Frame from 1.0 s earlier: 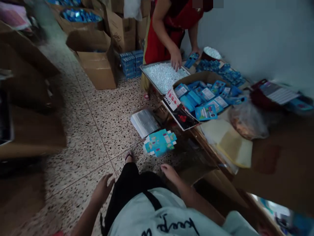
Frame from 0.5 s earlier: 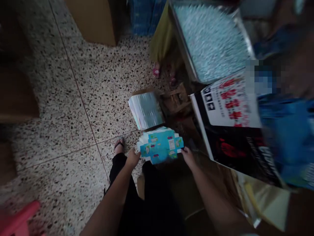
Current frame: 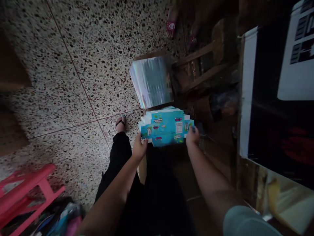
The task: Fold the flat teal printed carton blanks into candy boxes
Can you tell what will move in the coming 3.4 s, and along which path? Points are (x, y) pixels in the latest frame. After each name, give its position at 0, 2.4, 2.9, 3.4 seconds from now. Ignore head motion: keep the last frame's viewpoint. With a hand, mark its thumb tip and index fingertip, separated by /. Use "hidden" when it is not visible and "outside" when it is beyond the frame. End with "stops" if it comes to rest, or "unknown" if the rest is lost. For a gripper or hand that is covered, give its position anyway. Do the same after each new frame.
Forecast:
stack of flat teal carton blanks: (166, 127) hidden hidden outside

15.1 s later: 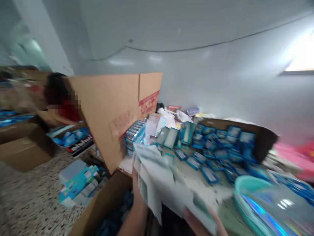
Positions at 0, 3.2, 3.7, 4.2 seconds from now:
stack of flat teal carton blanks: (164, 187) (210, 209) (209, 211) (206, 211)
right hand: (188, 202)/(180, 187) (225, 211)/(220, 208) outside/(220, 232) (217, 214)/(210, 212)

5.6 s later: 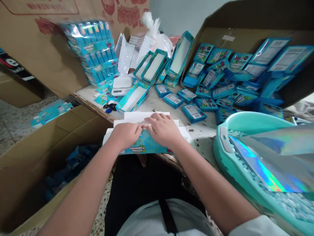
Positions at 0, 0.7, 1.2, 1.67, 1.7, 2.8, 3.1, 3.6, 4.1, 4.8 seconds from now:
stack of flat teal carton blanks: (145, 136) (145, 137) (145, 140) (146, 138) (146, 138) (147, 131) (146, 131) (142, 127) (143, 124) (146, 120)
left hand: (141, 125)/(138, 133) (142, 123)/(143, 113) (146, 122)/(146, 113) (145, 118)/(144, 110) (144, 117)/(144, 109) (144, 123)/(145, 123) (141, 154)/(137, 130) (143, 146)/(145, 143) (139, 154)/(138, 142) (137, 146)/(141, 144)
right hand: (146, 123)/(145, 118) (147, 122)/(146, 112) (148, 121)/(147, 113) (147, 114)/(150, 110) (147, 114)/(150, 110) (150, 123)/(153, 129) (152, 150)/(155, 139) (168, 127)/(162, 122) (158, 149)/(156, 130) (156, 149)/(152, 139)

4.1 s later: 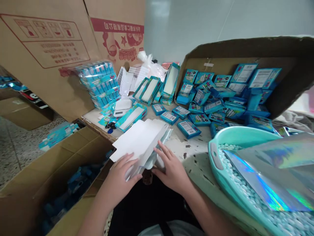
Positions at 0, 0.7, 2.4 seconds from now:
stack of flat teal carton blanks: (141, 143) (144, 139) (151, 144)
left hand: (138, 173)/(138, 161) (137, 165)/(140, 163) (142, 185)/(136, 170)
right hand: (156, 168)/(153, 149) (154, 167)/(150, 157) (189, 220)/(175, 229)

